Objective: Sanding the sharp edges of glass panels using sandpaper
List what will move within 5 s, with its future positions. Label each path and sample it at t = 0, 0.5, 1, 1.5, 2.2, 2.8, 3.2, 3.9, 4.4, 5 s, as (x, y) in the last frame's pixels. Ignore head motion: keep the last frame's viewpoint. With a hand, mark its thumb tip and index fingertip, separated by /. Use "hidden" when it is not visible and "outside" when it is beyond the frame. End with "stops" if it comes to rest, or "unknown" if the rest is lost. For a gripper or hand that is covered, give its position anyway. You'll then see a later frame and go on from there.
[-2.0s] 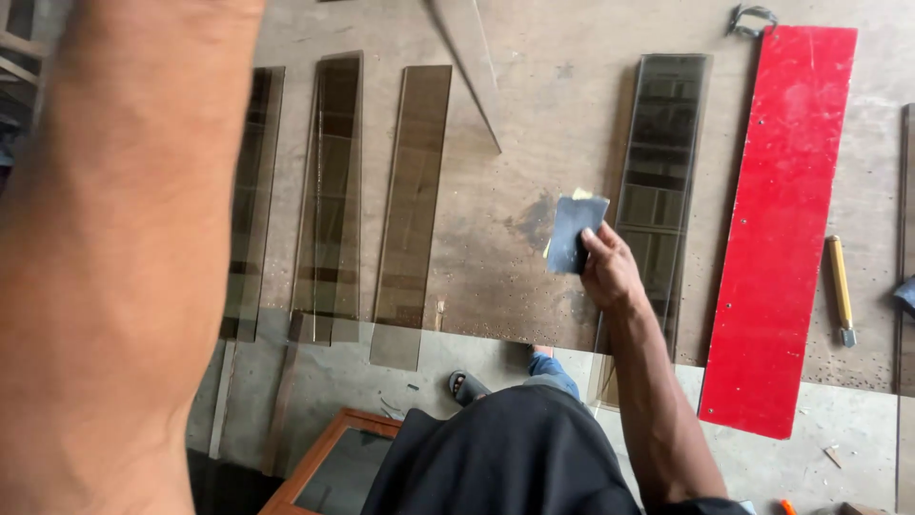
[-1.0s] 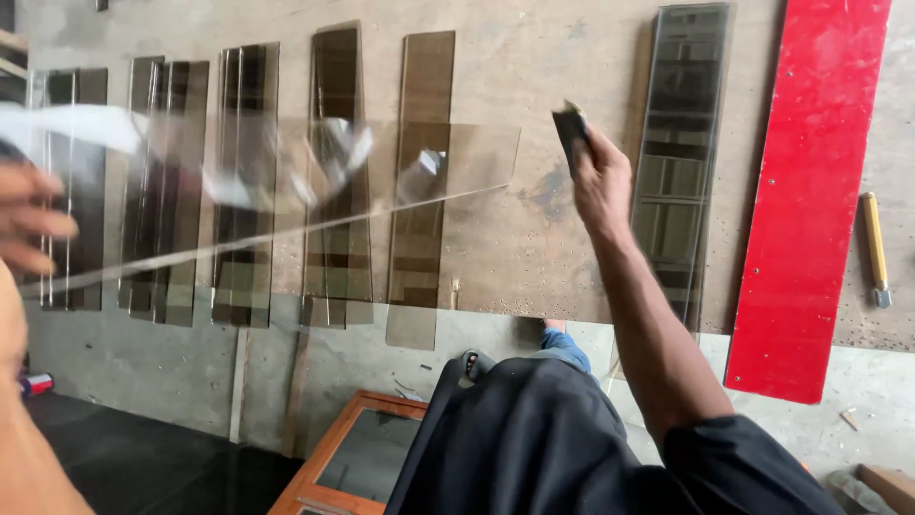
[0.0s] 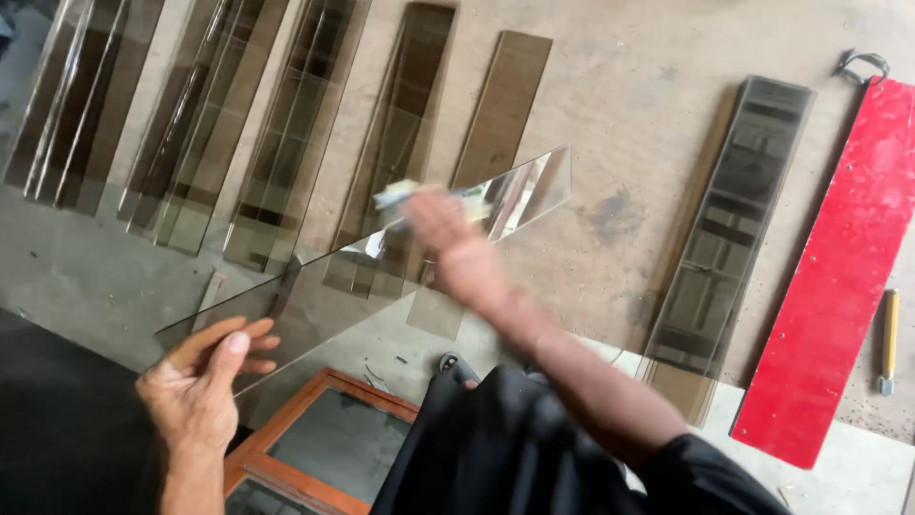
dark sandpaper pad: (429, 203) (379, 239) (254, 349) (293, 354) (443, 282) (597, 203) (590, 204) (295, 380) (627, 284) (733, 506)
long tinted glass panel: (375, 272) (395, 284) (414, 280) (419, 288) (411, 302) (406, 298) (408, 302) (422, 299) (399, 317) (656, 227)
left hand: (243, 335)/(244, 322) (265, 366)/(282, 358) (291, 368)/(297, 374) (283, 386)/(286, 381) (272, 391)/(273, 383) (264, 392)/(268, 366) (254, 399)/(268, 370) (285, 403)/(282, 392) (285, 420)/(300, 411) (566, 343)/(565, 320)
right hand: (452, 246)/(405, 203) (417, 262)/(400, 246) (272, 377)/(246, 352) (309, 370)/(279, 353) (432, 310)/(404, 289) (584, 210)/(562, 200) (582, 219)/(566, 203) (304, 420)/(265, 397) (635, 312)/(630, 286) outside/(740, 503)

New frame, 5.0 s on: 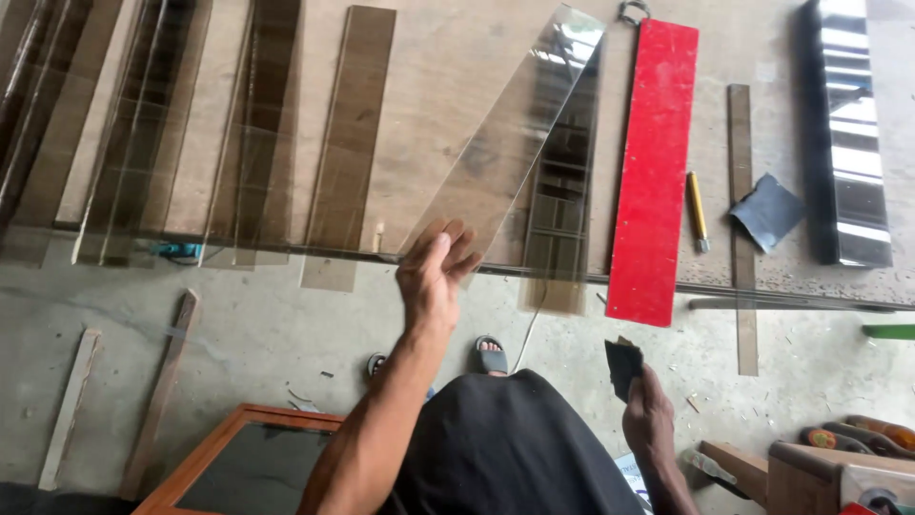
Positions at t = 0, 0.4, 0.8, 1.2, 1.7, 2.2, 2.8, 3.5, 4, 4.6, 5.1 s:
dark sandpaper pad: (623, 368) (647, 397) (637, 395) (651, 376) (627, 351) (503, 283) (241, 120) (271, 62) (349, 44) (56, 147) outside
long tinted glass panel: (508, 140) (552, 152) (558, 179) (558, 175) (580, 147) stops
long tinted glass panel: (350, 146) (350, 146) (350, 146) (350, 146) (350, 146) (350, 146) (166, 188) (165, 86) (161, 83) (180, 147) (195, 177)
left hand: (444, 237)/(442, 222) (522, 250)/(520, 238) (538, 290)/(544, 323) (586, 307)/(531, 250) (489, 283)/(449, 287) (345, 276)/(350, 272) (50, 282)/(72, 286) outside outside/(6, 203) (50, 224)/(55, 218) (82, 247)/(92, 246)
right hand: (638, 383)/(629, 365) (670, 397)/(652, 387) (646, 383)/(628, 381) (650, 358)/(646, 357) (641, 348)/(624, 330) (503, 265)/(500, 269) (266, 153)/(231, 124) (281, 100)/(256, 83) (349, 53)/(334, 47) (78, 174)/(36, 165) (22, 227)/outside

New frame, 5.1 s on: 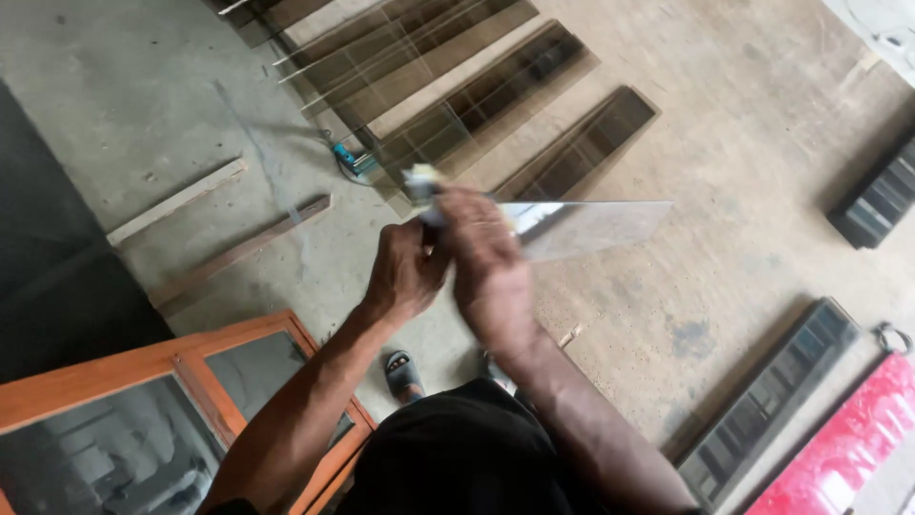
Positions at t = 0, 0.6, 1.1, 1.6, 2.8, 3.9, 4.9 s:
dark sandpaper pad: (450, 197) (535, 229) (530, 239) (690, 237) (650, 232) (684, 300) (686, 318)
long tinted glass panel: (543, 232) (559, 243) (580, 248) (625, 246) (612, 239) (712, 132) (670, 113)
left hand: (455, 231)/(459, 234) (465, 242)/(464, 242) (459, 263)/(466, 256) (462, 261)/(481, 246) (469, 254)/(486, 247) (847, 63)/(885, 13) outside
right hand: (474, 217)/(459, 192) (520, 237)/(503, 219) (534, 257)/(510, 244) (684, 244)/(671, 230) (633, 246)/(617, 234) (697, 301)/(687, 299) (703, 316)/(685, 307)

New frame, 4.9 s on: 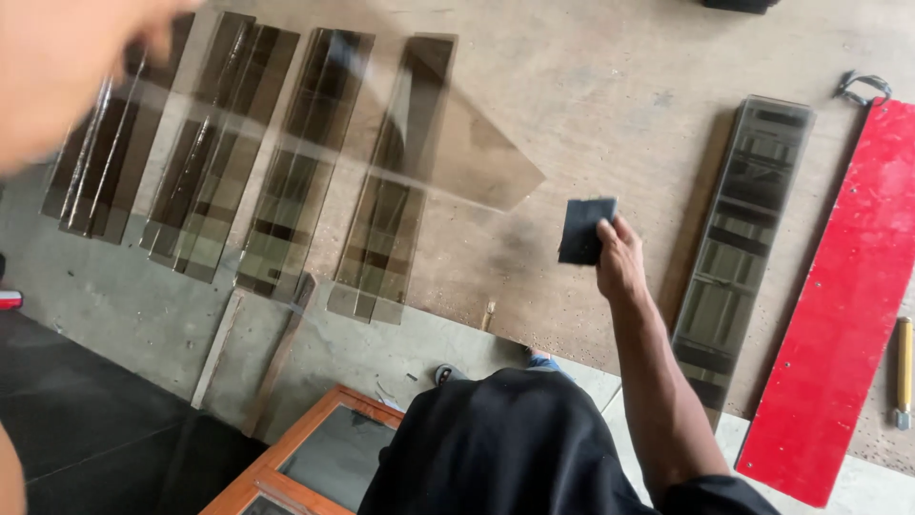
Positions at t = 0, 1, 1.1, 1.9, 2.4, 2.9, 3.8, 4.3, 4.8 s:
dark sandpaper pad: (586, 230) (496, 178) (461, 197) (230, 345) (214, 367) (214, 402) (477, 252) (518, 222) (513, 230)
long tinted glass panel: (343, 107) (313, 313) (309, 320) (275, 357) (277, 359) (253, 389) (309, 353) (327, 341) (326, 362)
left hand: outside/(150, 73) (159, 390)/(174, 378) (161, 396)/(176, 381) (196, 423)/(213, 406) (211, 411)/(227, 404) (195, 435)/(200, 428) (194, 436)/(194, 425) (184, 438)/(184, 418) (189, 449)/(197, 435)
right hand: (597, 220)/(584, 218) (490, 188)/(473, 169) (455, 211)/(441, 192) (252, 372)/(223, 351) (216, 381)/(191, 361) (212, 418)/(193, 401) (463, 274)/(446, 255) (523, 229)/(506, 213) (502, 238)/(482, 224)

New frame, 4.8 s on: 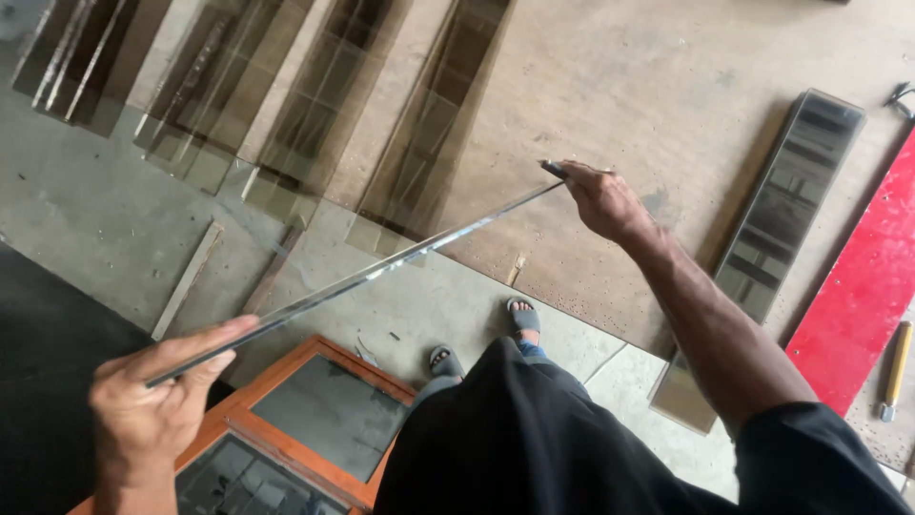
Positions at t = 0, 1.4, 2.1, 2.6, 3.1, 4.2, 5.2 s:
dark sandpaper pad: (569, 172) (571, 125) (542, 136) (637, 369) outside (744, 490) (587, 318)
long tinted glass panel: (379, 269) (378, 216) (358, 244) (448, 228) (700, 198) (766, 230) (766, 230)
long tinted glass panel: (436, 117) (436, 117) (436, 117) (436, 117) (436, 117) (436, 117) (422, 96)
left hand: (228, 336)/(238, 322) (200, 293)/(222, 280) (202, 304)/(217, 291) (314, 321)/(333, 300) (622, 299)/(630, 283) (525, 334)/(538, 352) (391, 200)/(397, 191)
right hand: (557, 178)/(536, 162) (577, 146)/(563, 127) (542, 145)/(523, 122) (644, 386)/(643, 365) outside (752, 506)/(747, 487) (603, 334)/(598, 306)

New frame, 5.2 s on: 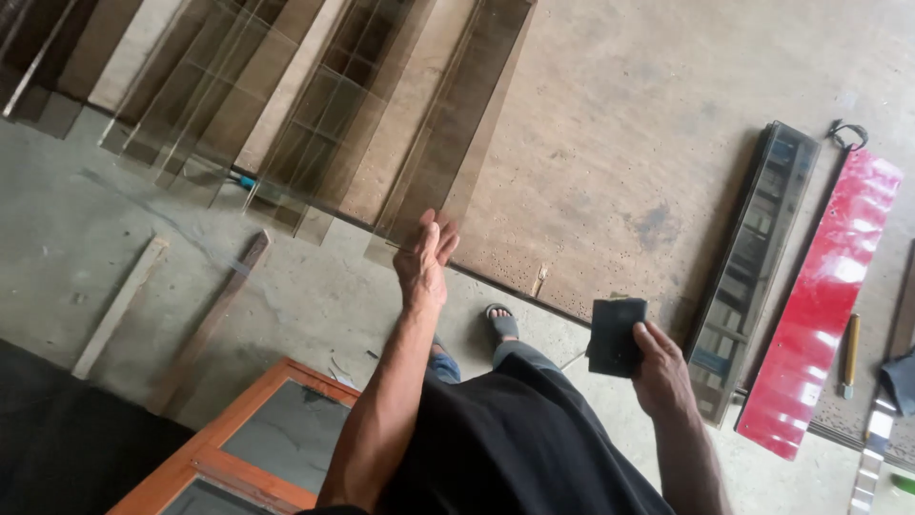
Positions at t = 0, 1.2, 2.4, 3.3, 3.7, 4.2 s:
dark sandpaper pad: (616, 336) (502, 120) (574, 87) (634, 119) (651, 110) (494, 228)
long tinted glass panel: (455, 122) (554, 143) (588, 133) (621, 157) (606, 153) (561, 177)
left hand: (432, 225)/(430, 215) (446, 226)/(449, 216) (439, 219)/(437, 214) (453, 252)/(466, 219) (451, 248)/(459, 225) (424, 266)/(427, 254)
right hand: (632, 351)/(627, 325) (494, 169)/(472, 142) (581, 108)/(567, 82) (637, 137)/(613, 121) (643, 131)/(621, 112) (527, 257)/(484, 231)

